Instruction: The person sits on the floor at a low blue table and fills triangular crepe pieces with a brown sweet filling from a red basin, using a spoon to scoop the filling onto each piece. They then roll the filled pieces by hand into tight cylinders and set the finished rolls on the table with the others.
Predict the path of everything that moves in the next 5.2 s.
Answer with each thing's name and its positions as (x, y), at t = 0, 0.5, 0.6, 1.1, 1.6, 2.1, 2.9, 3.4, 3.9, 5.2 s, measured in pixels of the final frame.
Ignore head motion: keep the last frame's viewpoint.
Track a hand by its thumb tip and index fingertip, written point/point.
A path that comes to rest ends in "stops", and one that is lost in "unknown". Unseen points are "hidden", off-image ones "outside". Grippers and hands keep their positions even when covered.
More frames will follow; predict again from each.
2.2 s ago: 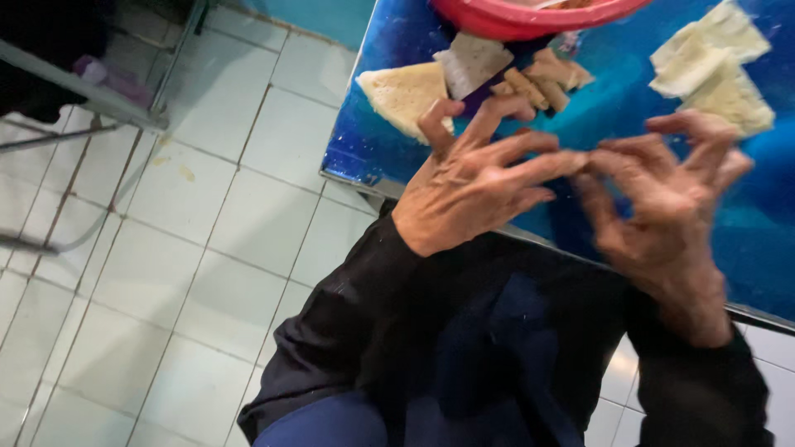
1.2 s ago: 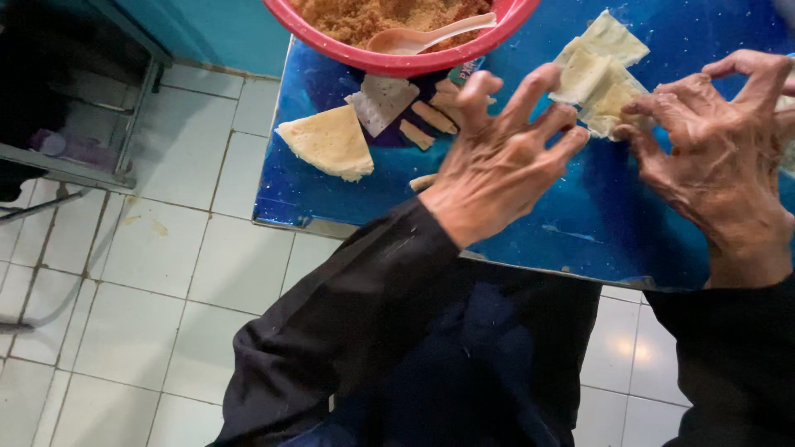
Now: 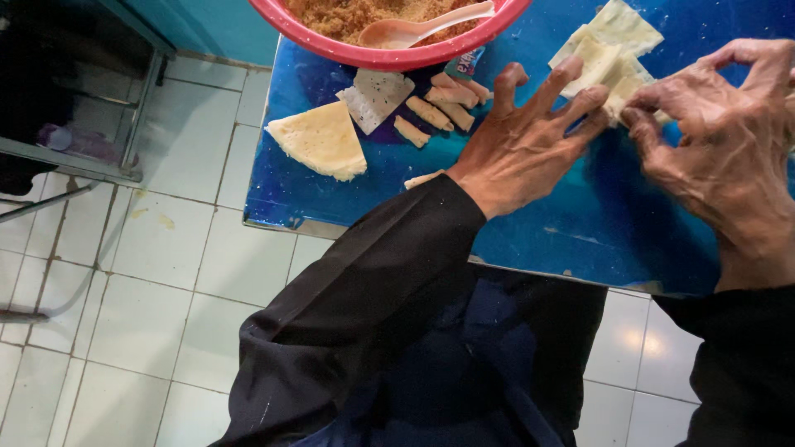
pale plastic spoon: (417, 29) (417, 29) (417, 29) (417, 29) (417, 29) (417, 29) outside outside outside (544, 252)
pale crepe piece: (636, 97) (667, 74) (675, 67) (723, 47) (553, 224) (523, 240) (518, 207) (518, 207) (518, 207) (526, 243)
left hand: (558, 141)/(597, 113) (554, 138)/(593, 109) (553, 136)/(592, 107) (551, 137)/(596, 109) (525, 226)/(541, 220) (473, 290)/(477, 275) (446, 231)/(439, 211) (439, 219)/(435, 206) (446, 240)/(443, 235) (475, 273)/(474, 266)
right hand: (646, 123)/(651, 107) (673, 88)/(676, 80) (675, 84)/(679, 76) (684, 85)/(694, 73) (569, 253)/(578, 236) (524, 292)/(525, 270) outside outside outside (624, 272)/(613, 264)

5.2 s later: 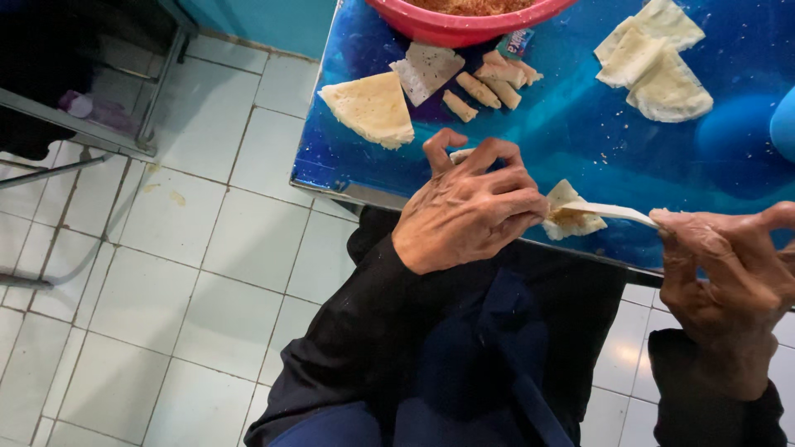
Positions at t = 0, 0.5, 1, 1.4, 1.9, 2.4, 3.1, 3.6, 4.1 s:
pale plastic spoon: (599, 211) (665, 134) (483, 9) hidden hidden hidden hidden hidden hidden
pale crepe piece: (570, 212) (568, 210) (567, 211) (564, 210) (568, 214) (563, 213) (568, 206) (566, 198) (569, 196)
left hand: (538, 223)/(539, 215) (530, 222)/(533, 212) (522, 226)/(531, 217) (531, 222)/(538, 215) (560, 230)/(570, 218) (557, 230)/(573, 215) (562, 228)/(573, 208) (557, 213)/(565, 198) (562, 211)/(573, 195)
right hand: (672, 234)/(662, 226) (712, 172)/(706, 155) (580, 93)/(579, 74) (592, 239)/(609, 226) (597, 239)/(605, 224) (580, 237)/(590, 212) (587, 225)/(587, 211) (579, 213)/(583, 198) (587, 208)/(587, 196)

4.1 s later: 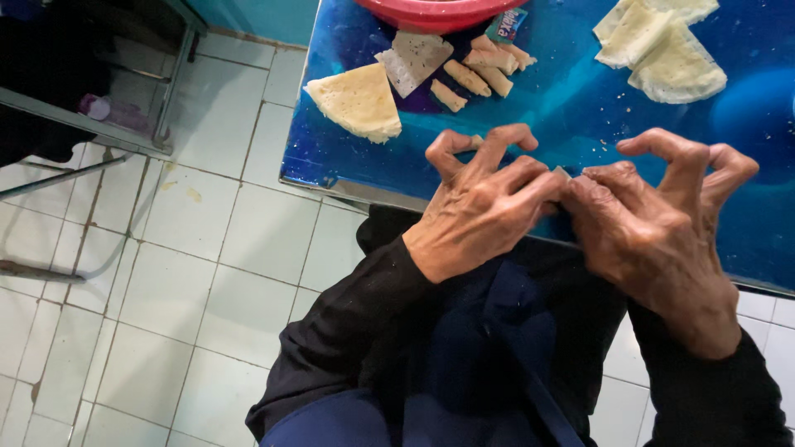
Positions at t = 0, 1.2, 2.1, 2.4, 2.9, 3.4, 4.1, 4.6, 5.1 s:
pale crepe piece: (563, 183) (566, 174) (563, 133) (454, 83) (469, 83) (484, 83) stops
pale crepe piece: (679, 70) (679, 70) (679, 70) (679, 70) (679, 70) (681, 56) outside (631, 122) (561, 184)
left hand: (547, 199)/(557, 182) (548, 185)/(552, 166) (449, 164)/(449, 113) (445, 130)/(443, 109) (506, 132)/(509, 89) (613, 88)/(662, 47) (639, 114)/(659, 59) (607, 109)/(649, 58) (509, 173)/(516, 175)
right hand: (576, 196)/(576, 183) (574, 182)/(580, 169) (552, 146)/(561, 127) (492, 110)/(492, 83) (672, 96)/(690, 76) (724, 58)/(736, 54) outside (687, 114)/(697, 109) (567, 225)/(583, 213)

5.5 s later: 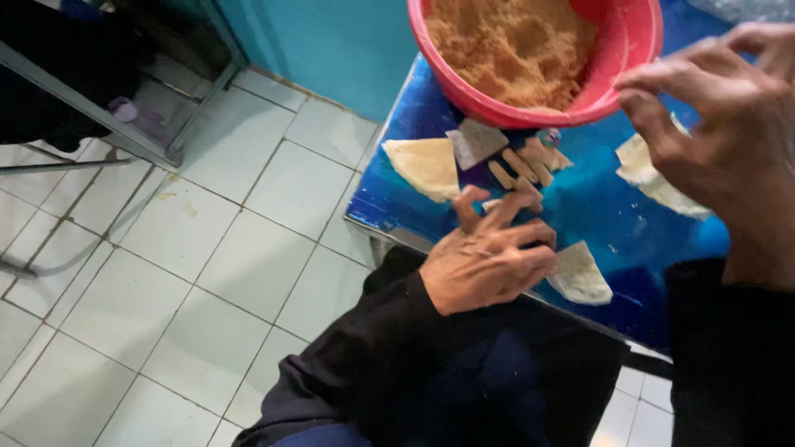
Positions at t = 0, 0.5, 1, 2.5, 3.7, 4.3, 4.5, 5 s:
pale plastic spoon: hidden hidden (546, 69) (655, 137) (602, 306) (603, 305) (608, 309) (558, 215)
pale crepe piece: (578, 274) (578, 274) (578, 274) (578, 274) (578, 274) (568, 298) (567, 298) (580, 307)
left hand: (548, 273)/(543, 265) (518, 252)/(522, 240) (508, 254)/(519, 231) (528, 289)/(526, 266) (537, 301)/(531, 283) (526, 296)/(525, 283) (527, 296)/(524, 286) (542, 308)/(536, 291)
right hand: (632, 119)/(639, 107) (540, 106)/(535, 89) (556, 48)/(563, 44) (716, 162)/(689, 154) (657, 351)/(651, 340) (648, 349)/(640, 339) (656, 351)/(651, 342) (677, 172)/(675, 164)

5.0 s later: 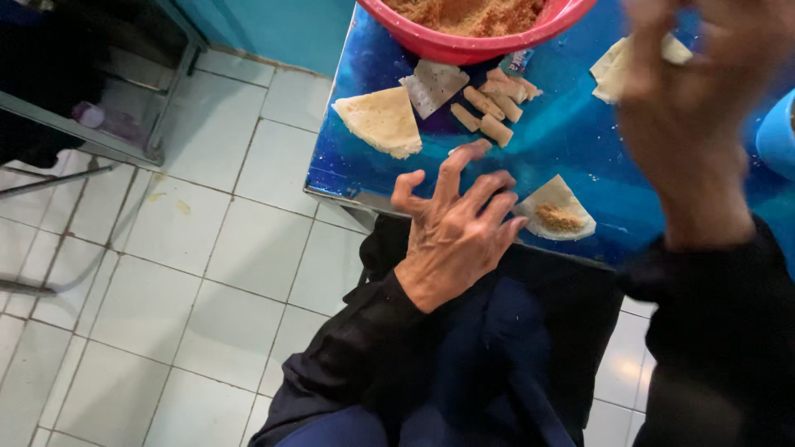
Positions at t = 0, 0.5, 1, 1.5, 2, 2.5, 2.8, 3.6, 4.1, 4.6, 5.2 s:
pale plastic spoon: (535, 126) (468, 29) stops
pale crepe piece: (555, 211) (549, 207) (567, 214) (560, 207) (562, 200) (559, 200) (563, 198) (565, 190) (565, 187) (569, 192) (559, 175)
left hand: (519, 219)/(509, 203) (514, 212)/(509, 211) (540, 228)/(547, 219) (531, 221)/(543, 216) (538, 218)/(550, 210) (542, 225)/(550, 206) (545, 205)/(560, 196) (555, 201)/(558, 186) (553, 194)/(561, 184) (547, 186)/(553, 184) (516, 164)/(528, 125)
right hand: (644, 45)/(642, 37) (606, 196)/(603, 181) (582, 237)/(594, 225) (572, 235)/(578, 208) (568, 228)/(572, 205) (566, 226)/(571, 211) (572, 218)/(573, 200) (569, 213)/(577, 194) (574, 205)/(581, 195) (576, 199)/(592, 190) (574, 196)/(584, 172)

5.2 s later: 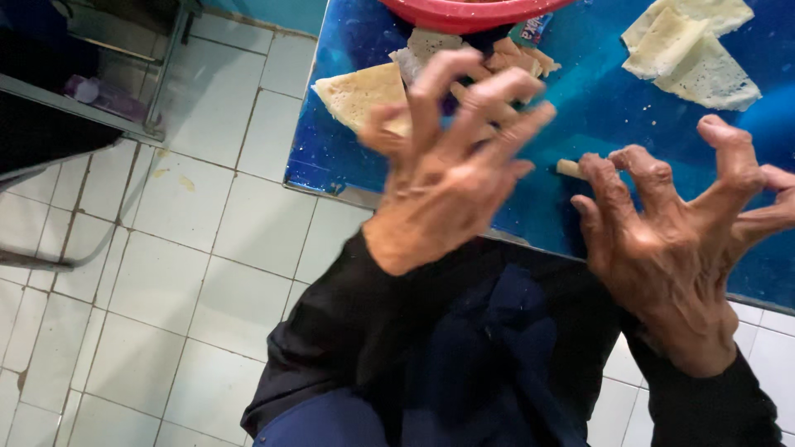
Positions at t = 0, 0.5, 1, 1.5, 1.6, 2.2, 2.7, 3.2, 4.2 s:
pale crepe piece: (573, 169) (572, 124) (499, 83) stops
speckled pale crepe piece: (711, 76) (711, 76) (711, 76) (697, 60) (701, 61) (788, 74) (698, 162) (617, 194) (608, 213)
left hand: (518, 163)/(533, 118) (454, 129)/(456, 64) (438, 138)/(441, 69) (477, 140)/(484, 90) (488, 143)/(495, 98) (695, 164)/(750, 58) (706, 166)/(698, 150) (576, 228)/(617, 198) (570, 249)/(572, 223)
right hand: (588, 197)/(602, 170) (593, 141)/(597, 119) (640, 85)/(662, 59) (736, 79)/(753, 71) (749, 83)/(762, 77) outside (742, 189)/(725, 159) (635, 224)/(635, 219) (666, 218)/(650, 200)

